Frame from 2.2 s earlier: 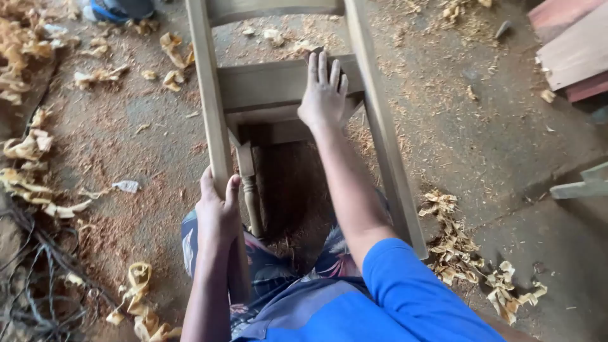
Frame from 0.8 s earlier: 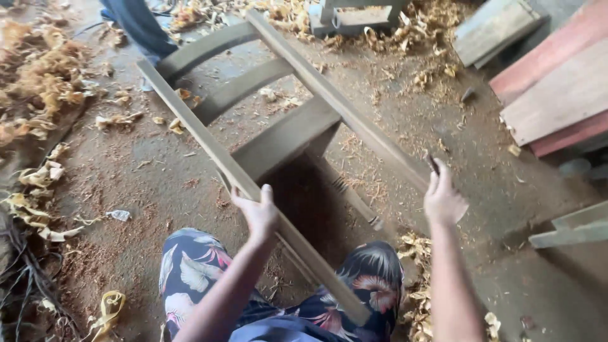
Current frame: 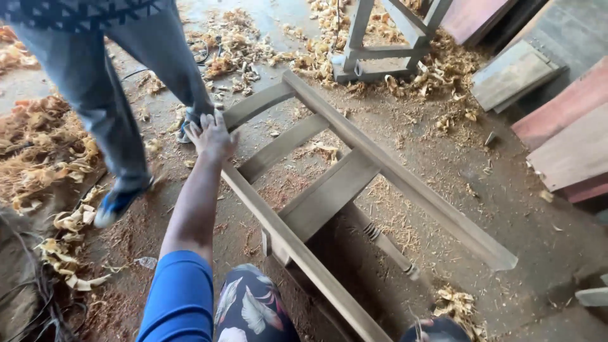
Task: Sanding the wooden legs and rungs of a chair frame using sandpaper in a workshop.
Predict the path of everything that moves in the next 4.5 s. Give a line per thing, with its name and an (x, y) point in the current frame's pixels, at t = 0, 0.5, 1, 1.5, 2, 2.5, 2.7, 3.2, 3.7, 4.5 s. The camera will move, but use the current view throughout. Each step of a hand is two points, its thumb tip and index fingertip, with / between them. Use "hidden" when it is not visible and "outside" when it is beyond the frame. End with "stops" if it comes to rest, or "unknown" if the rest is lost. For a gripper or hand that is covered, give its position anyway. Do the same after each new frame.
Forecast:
wooden chair frame: (325, 197) (313, 217) (308, 212) (312, 217) (315, 212) (324, 201) (324, 201) (324, 208) (308, 226) (293, 220)
folded reddish sandpaper: (476, 280) (479, 326) (509, 276) (512, 278) (492, 271) (347, 136) (324, 121) (328, 128) (266, 150) (222, 164)
left hand: (240, 127)/(215, 110) (198, 186)/(165, 184) (196, 205)/(166, 201) (193, 210)/(166, 212) (190, 199)/(170, 211) (149, 210)/(141, 212) (155, 221)/(146, 231) (144, 231)/(148, 242) (149, 231)/(157, 235) (152, 229)/(159, 231)

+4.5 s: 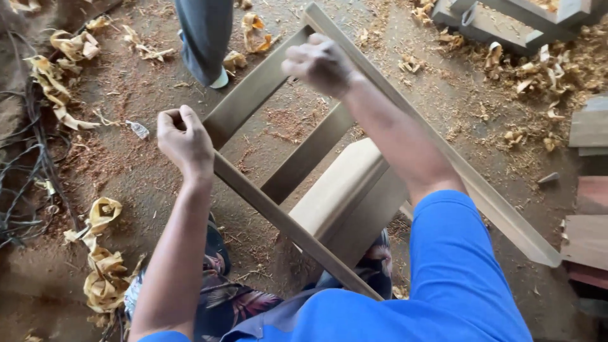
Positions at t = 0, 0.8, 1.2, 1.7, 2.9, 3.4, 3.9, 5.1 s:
wooden chair frame: (353, 211) (359, 216) (365, 230) (376, 199) (342, 205) (340, 209) (385, 165) (366, 199)
folded reddish sandpaper: (293, 74) (254, 113) (238, 125) (238, 129) (269, 81) (270, 76) (222, 131) (274, 82)
left hand: (182, 108)/(189, 116) (178, 110)/(183, 117) (188, 112)/(183, 114) (193, 114)/(185, 115) (161, 123)/(178, 113) (155, 121)/(168, 110) (157, 115)/(176, 110) (274, 92)/(254, 62)
right hand: (287, 56)/(296, 67) (249, 109)/(256, 101) (237, 118)/(238, 108) (243, 109)/(240, 111) (264, 58)/(263, 70) (259, 81)/(269, 65) (220, 115)/(228, 115) (441, 92)/(448, 87)

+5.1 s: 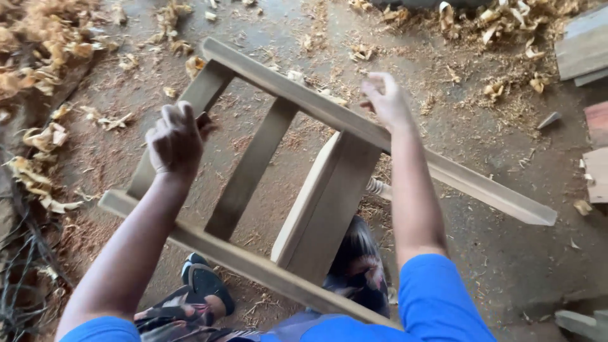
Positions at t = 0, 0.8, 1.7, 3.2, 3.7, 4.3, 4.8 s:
folded reddish sandpaper: (204, 122) (232, 85) (218, 109) (220, 93) (219, 104) (224, 93) (221, 97)
left hand: (209, 131)/(177, 109) (225, 86)/(200, 70) (225, 109)/(193, 81) (213, 92)/(189, 77) (214, 97)/(192, 79) (224, 93)/(201, 70) (218, 102)/(200, 82)
right hand: (360, 87)/(367, 81) (351, 109)/(352, 102) (353, 112)/(351, 107) (353, 107)/(352, 104) stops

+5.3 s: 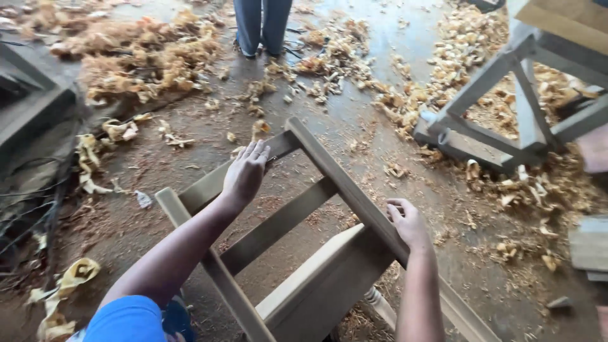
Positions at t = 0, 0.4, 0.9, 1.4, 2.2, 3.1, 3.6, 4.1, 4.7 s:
wooden chair frame: (328, 290) (334, 297) (329, 304) (333, 305) (335, 301) (330, 295) (332, 289) (329, 296) (335, 291)
folded reddish sandpaper: (269, 161) (280, 158) (293, 154) (277, 170) (296, 155) (224, 197) (239, 183) (269, 170) (279, 163)
left hand: (271, 165)/(270, 147) (288, 146)/(287, 137) (294, 157)/(288, 140) (284, 167)/(274, 145) (296, 153)/(284, 134) (231, 191)/(219, 166) (246, 180)/(239, 152) (271, 167)/(267, 142) (283, 160)/(274, 139)
right hand: (387, 208)/(385, 203) (392, 208)/(390, 204) (388, 216)/(387, 214) (393, 215)/(390, 211) (399, 216)/(396, 214) (395, 214)/(391, 212) (397, 213)/(392, 212) (400, 217)/(397, 215) (402, 217)/(395, 214)

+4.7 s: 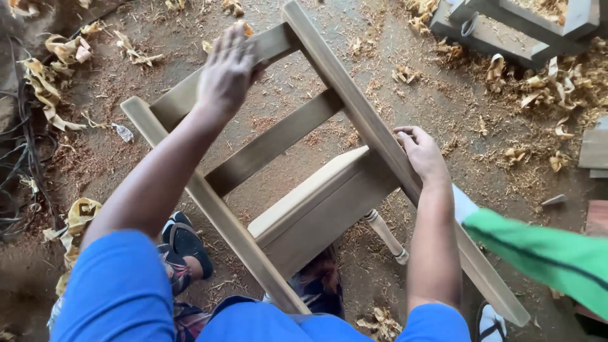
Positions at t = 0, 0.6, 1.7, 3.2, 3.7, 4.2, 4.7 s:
wooden chair frame: (323, 209) (325, 205) (336, 203) (348, 221) (338, 215) (379, 225) (379, 225)
folded reddish sandpaper: (258, 67) (263, 60) (253, 74) (264, 75) (211, 95) (299, 160) (305, 168)
left hand: (261, 63)/(250, 33) (266, 64)/(253, 32) (263, 71)/(244, 35) (267, 81)/(247, 37) (194, 103)/(205, 58) (290, 172)/(291, 164) (290, 174)/(283, 161)
right hand: (401, 135)/(395, 131) (404, 132)/(399, 127) (400, 139)/(390, 136) (404, 143)/(395, 140) (409, 139)/(403, 135) (411, 128)/(409, 117) (298, 178)/(303, 165)

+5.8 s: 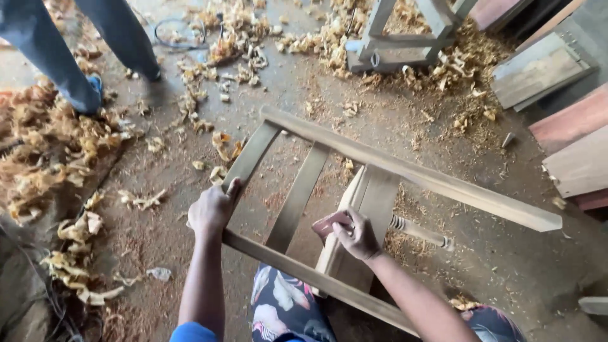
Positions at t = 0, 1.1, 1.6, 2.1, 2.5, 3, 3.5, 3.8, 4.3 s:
wooden chair frame: (366, 209) (356, 191) (347, 183) (347, 175) (378, 176) (338, 199) (349, 186) (361, 197) (373, 196)
folded reddish sandpaper: (332, 225) (375, 227) (436, 223) (381, 200) (256, 158) (257, 220) (252, 201) (256, 167) (260, 178)
left hand: (240, 178)/(228, 199) (236, 217)/(230, 242) (237, 227)/(234, 246) (250, 230)/(230, 249) (228, 248)/(235, 260) (221, 246)/(233, 269) (223, 246)/(230, 267) (229, 251)/(234, 267) (234, 257)/(235, 268)
right hand: (336, 223)/(334, 221) (381, 230)/(377, 223) (441, 232)/(452, 218) (389, 199)/(394, 181) (258, 167)/(259, 159) (267, 224)/(262, 200) (254, 228)/(249, 198) (250, 195)/(246, 167) (259, 187)/(258, 167)

